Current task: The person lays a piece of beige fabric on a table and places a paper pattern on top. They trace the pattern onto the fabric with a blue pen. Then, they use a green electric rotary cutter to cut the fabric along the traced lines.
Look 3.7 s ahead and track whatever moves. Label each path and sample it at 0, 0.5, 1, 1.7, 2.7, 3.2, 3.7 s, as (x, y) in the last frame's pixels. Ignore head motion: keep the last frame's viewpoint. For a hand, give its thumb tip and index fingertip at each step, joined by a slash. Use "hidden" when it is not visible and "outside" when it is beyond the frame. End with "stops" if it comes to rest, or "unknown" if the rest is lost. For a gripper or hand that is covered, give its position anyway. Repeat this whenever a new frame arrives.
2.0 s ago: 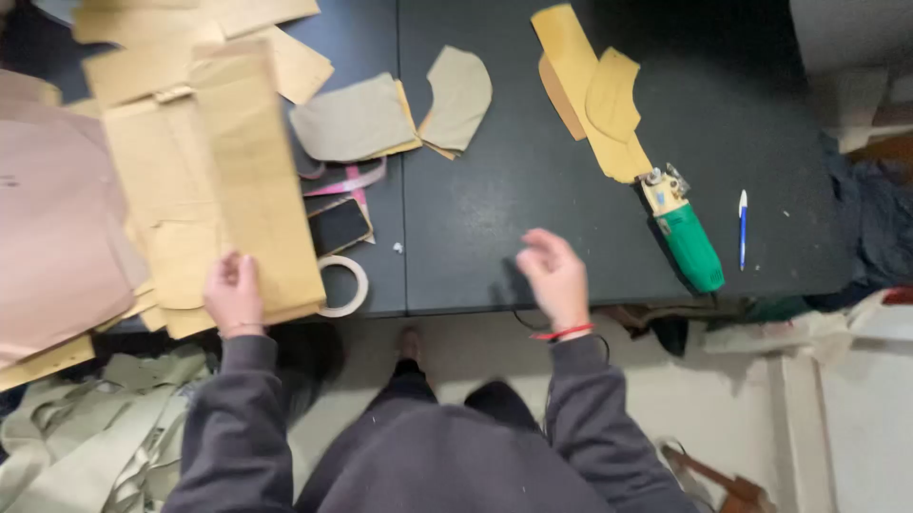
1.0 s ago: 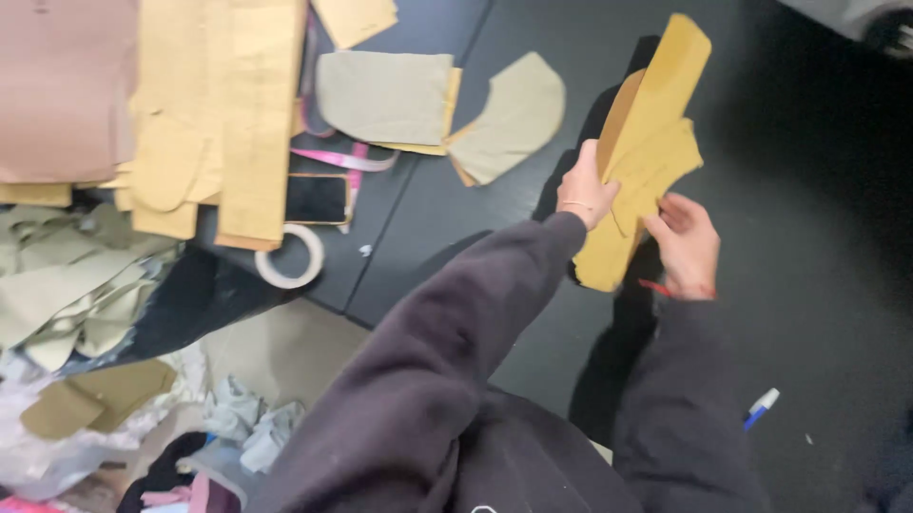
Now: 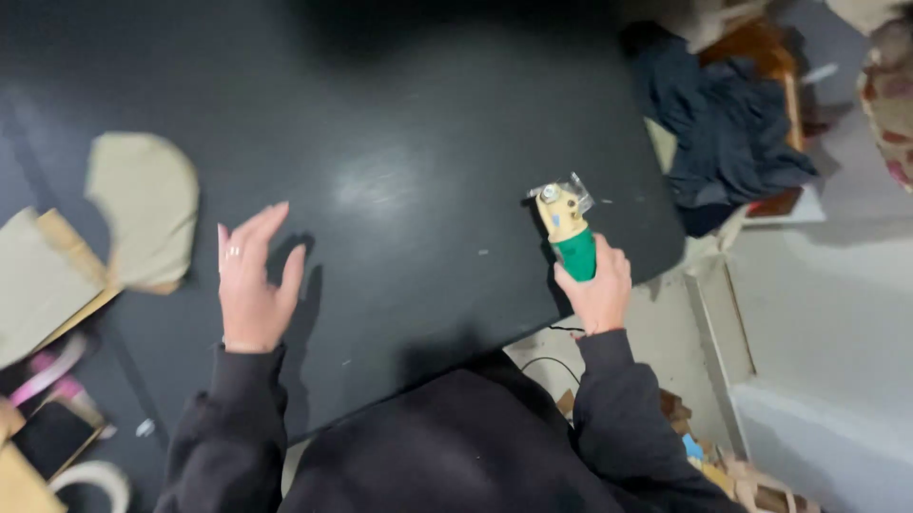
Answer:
large beige fabric: (660, 143) (660, 143) (625, 137) outside (479, 160) outside outside
green electric rotary cutter: (569, 232) (620, 153) (657, 203) stops
left hand: (299, 251)/(282, 209) (409, 261)/(376, 199) (425, 259)/(397, 193) (437, 180)/(438, 155) (301, 326)/(321, 312) unknown
right hand: (558, 266)/(591, 234) (571, 204)/(606, 168) (633, 204)/(643, 210) (722, 103)/(698, 96) (556, 213)/(567, 183) unknown

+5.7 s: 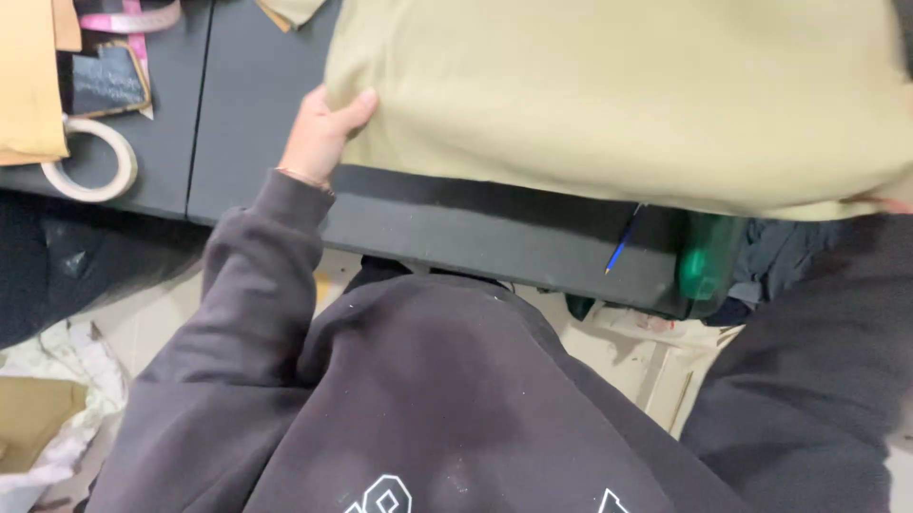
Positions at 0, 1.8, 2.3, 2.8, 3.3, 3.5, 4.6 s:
large beige fabric: (613, 100) (563, 81) stops
blue pen with white cap: (622, 239) (626, 222) (657, 212) (697, 198) (504, 162) (535, 154) (463, 170)
brown paper pattern strip: outside outside outside outside (430, 30) (464, 75) (459, 92)
left hand: (375, 101)/(381, 85) (81, 80)/(74, 78) (71, 63)/(58, 72) outside (355, 89)/(344, 79) (427, 126)/(419, 122) (428, 104)/(430, 49)

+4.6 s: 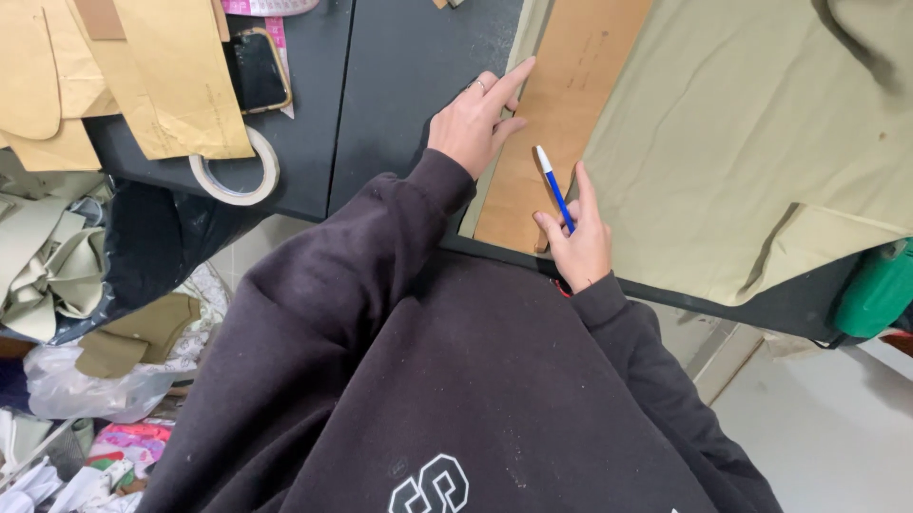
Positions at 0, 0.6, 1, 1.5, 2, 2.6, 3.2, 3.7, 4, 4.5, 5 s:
blue pen with white cap: (555, 190) (552, 187) (550, 185) (592, 165) (493, 202) outside outside outside (679, 1) (604, 162) (546, 296)
brown paper pattern strip: (564, 107) (560, 108) (559, 110) (539, 111) (568, 89) (563, 102) (543, 181) (550, 168) (546, 166) (557, 109) (555, 101)
left hand: (520, 121)/(532, 55) (518, 113)/(529, 61) (514, 119)/(527, 86) (502, 264)/(511, 224) (515, 271)/(515, 242) (508, 263)/(523, 224) (579, 61)/(599, 7) (587, 12)/outside (585, 24)/outside (558, 100)/(573, 76) (530, 225)/(566, 140)
right hand: (540, 214)/(587, 161) (537, 214)/(586, 160) (535, 211)/(584, 155) (570, 177)/(560, 183) (471, 226)/(470, 219) outside outside outside outside (596, 146)/(605, 133) (544, 274)/(552, 259)

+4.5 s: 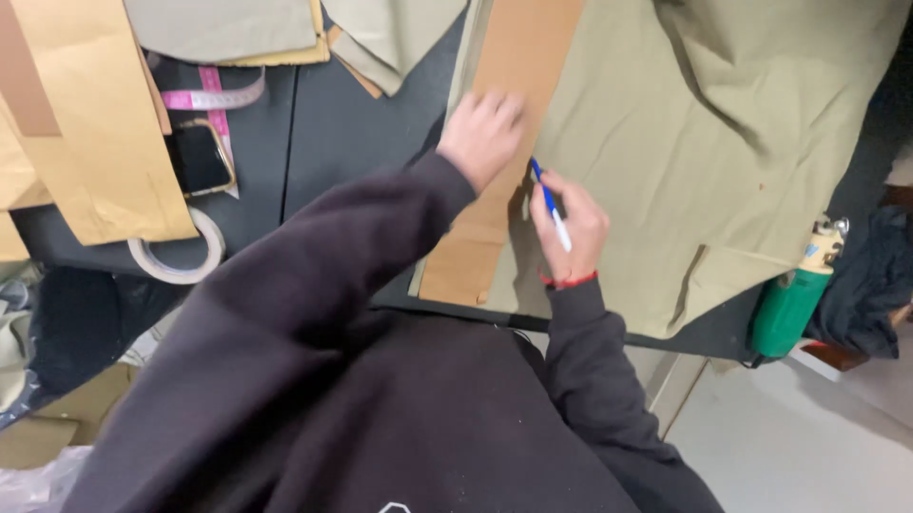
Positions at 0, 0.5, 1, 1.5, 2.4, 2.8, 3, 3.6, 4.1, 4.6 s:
blue pen with white cap: (551, 205) (509, 338) (557, 243) (596, 243) (608, 219) (608, 213) (606, 215) (605, 199) (723, 46) outside
brown paper pattern strip: (511, 143) (504, 149) (497, 166) (567, 177) (570, 168) (570, 176) (567, 181) (578, 141) (561, 173) (549, 181)
left hand: (505, 143)/(517, 120) (490, 265)/(514, 185) (452, 225)/(454, 183) (507, 257)/(519, 211) (513, 236)/(528, 190) (509, 230)/(525, 184) (504, 231)/(527, 183) (534, 184)/(561, 144) (585, 80)/(617, 12) (585, 63)/(603, 18)
right hand: (542, 191)/(549, 178) (505, 316)/(511, 301) (540, 246)/(527, 223) (565, 250)/(575, 244) (579, 227)/(589, 218) (579, 223)/(590, 214) (579, 219)/(591, 211) (581, 206)/(593, 199) (692, 41)/(685, 51) outside

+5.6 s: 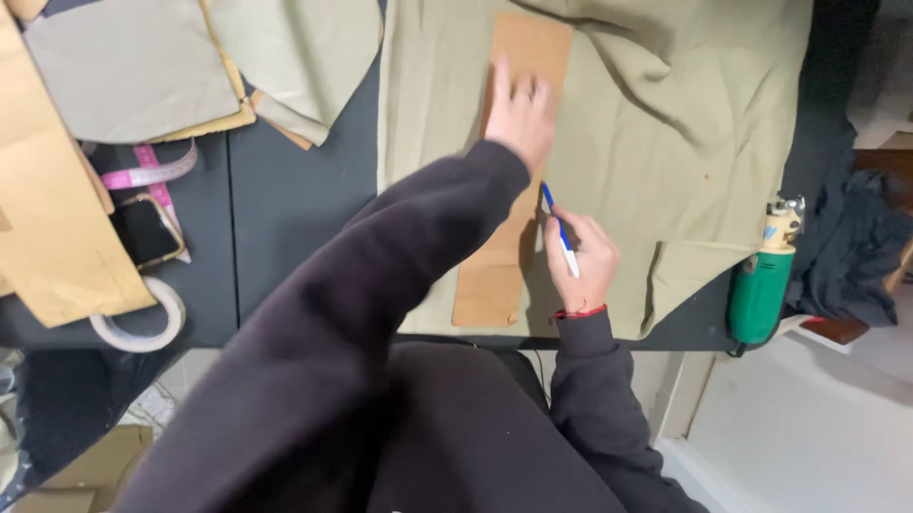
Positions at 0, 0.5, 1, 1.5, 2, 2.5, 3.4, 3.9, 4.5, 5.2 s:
blue pen with white cap: (561, 229) (544, 312) (606, 291) (616, 284) (619, 297) (612, 308) (593, 309) (624, 144) (633, 98) (653, 102)
brown paper pattern strip: (516, 200) (519, 131) (487, 169) stops
yellow paper pattern strip: (50, 192) (50, 192) (50, 192) (72, 187) (591, 223) (586, 242) (580, 227) (556, 220) (552, 216) (547, 224)
left hand: (534, 129)/(540, 97) (504, 293)/(522, 207) (412, 255)/(409, 226) (97, 267)/(29, 231) (543, 313)/(544, 265) (512, 295)/(536, 273) (562, 276)/(584, 265) (569, 201)/(586, 125) (561, 196)/(582, 119) (558, 168)/(578, 117)
right hand: (554, 211)/(559, 202) (540, 305)/(544, 293) (576, 303)/(575, 299) (587, 297)/(577, 301) (617, 305)/(606, 280) (598, 327)/(609, 317) (591, 324)/(602, 315) (622, 163)/(609, 162) (680, 87)/(659, 101) (649, 88)/(642, 91)

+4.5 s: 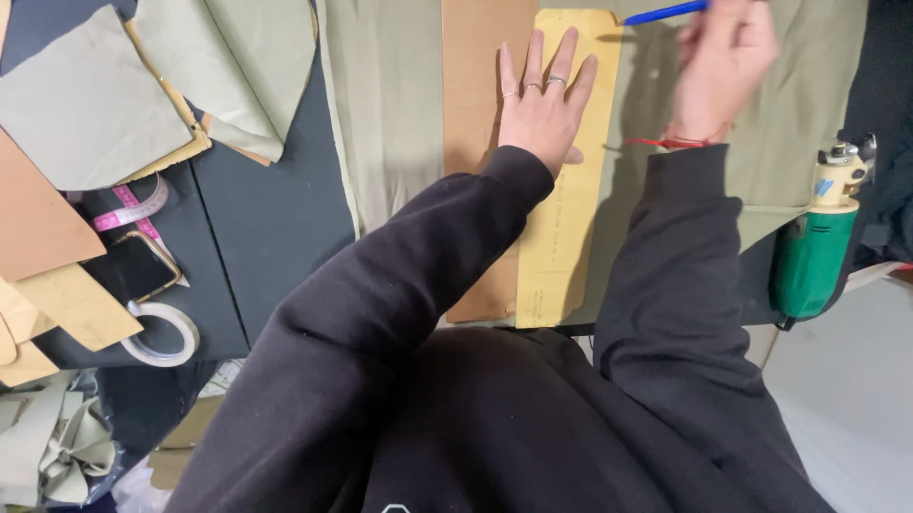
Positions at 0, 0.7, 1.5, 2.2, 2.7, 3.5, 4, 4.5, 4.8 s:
green electric rotary cutter: (820, 238) (820, 238) (820, 238) (820, 238) (820, 238) (820, 238) (841, 244) (778, 366) (548, 437)
blue pen with white cap: (671, 11) (695, 15) (615, 285) (672, 383) (742, 280) (664, 294) stops
brown paper pattern strip: (474, 121) (474, 121) (474, 121) (474, 121) (474, 121) (472, 185) (360, 111) (162, 498) (162, 498)
yellow paper pattern strip: (568, 185) (564, 194) (564, 208) (575, 169) (608, 182) (493, 241) (364, 259) (184, 383) (184, 383)
left hand: (572, 163)/(589, 58) (568, 126)/(588, 55) (565, 112)/(596, 54) (582, 309)/(596, 228) (452, 265)/(446, 229) (488, 251)/(469, 216) (361, 256)/(335, 215) (334, 329)/(322, 326) (399, 367)/(390, 362)
right hand: outside/(699, 15) outside/(671, 5) (611, 261)/(616, 247) (667, 359)/(671, 352) (661, 274)/(676, 256) (540, 328)/(556, 285) (787, 283)/(866, 265) (758, 373)/(774, 350) (543, 452)/(545, 413)

